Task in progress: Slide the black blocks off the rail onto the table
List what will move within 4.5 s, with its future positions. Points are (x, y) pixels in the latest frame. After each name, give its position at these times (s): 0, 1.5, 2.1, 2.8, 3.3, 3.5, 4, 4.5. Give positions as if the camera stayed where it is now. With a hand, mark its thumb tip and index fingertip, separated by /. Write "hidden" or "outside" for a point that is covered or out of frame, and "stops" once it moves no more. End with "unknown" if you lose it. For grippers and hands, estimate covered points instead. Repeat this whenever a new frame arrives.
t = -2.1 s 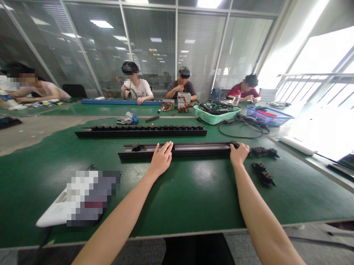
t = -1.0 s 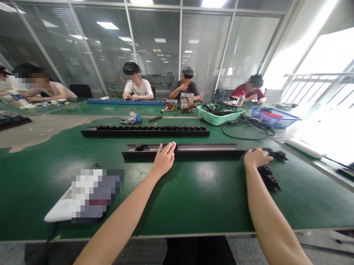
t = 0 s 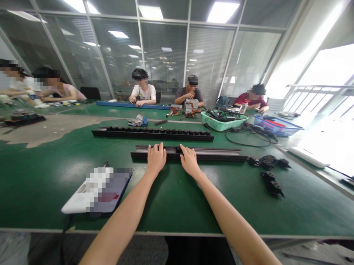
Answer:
black slider block: (179, 150) (193, 150) (194, 150) (194, 150) (195, 150) (195, 150) (197, 150) (200, 150)
left hand: (165, 150)/(164, 143) (185, 161)/(189, 149) stops
right hand: (182, 155)/(179, 144) (196, 151)/(196, 147) stops

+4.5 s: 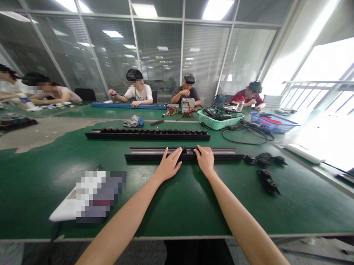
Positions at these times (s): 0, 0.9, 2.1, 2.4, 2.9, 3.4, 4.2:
black slider block: (196, 150) (198, 150) (200, 150) (201, 150) stops

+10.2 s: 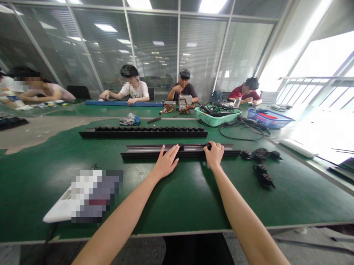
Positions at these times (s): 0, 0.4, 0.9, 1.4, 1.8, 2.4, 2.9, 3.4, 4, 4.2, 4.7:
black slider block: (209, 146) (210, 146) (211, 146) (212, 147) (213, 147) (214, 146) (215, 147) (217, 147) stops
right hand: (207, 147)/(208, 143) (209, 147)/(210, 143) (209, 147)/(210, 143) (211, 147)/(212, 143) (212, 147)/(213, 143) (212, 146)/(213, 144) (213, 146)/(214, 142) (215, 146)/(217, 142) (216, 146)/(218, 143) (217, 146)/(218, 143) (216, 146)/(220, 146)

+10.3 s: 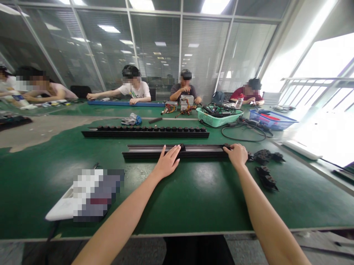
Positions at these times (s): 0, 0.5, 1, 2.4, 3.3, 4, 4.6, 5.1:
black slider block: (227, 148) (227, 147) (228, 148) (230, 148) (233, 148) (234, 148) stops
right hand: (225, 147)/(229, 148) (226, 147)/(228, 148) (225, 148)/(229, 147) (228, 148)/(233, 147) (230, 148)/(235, 147) (233, 147)/(237, 147) stops

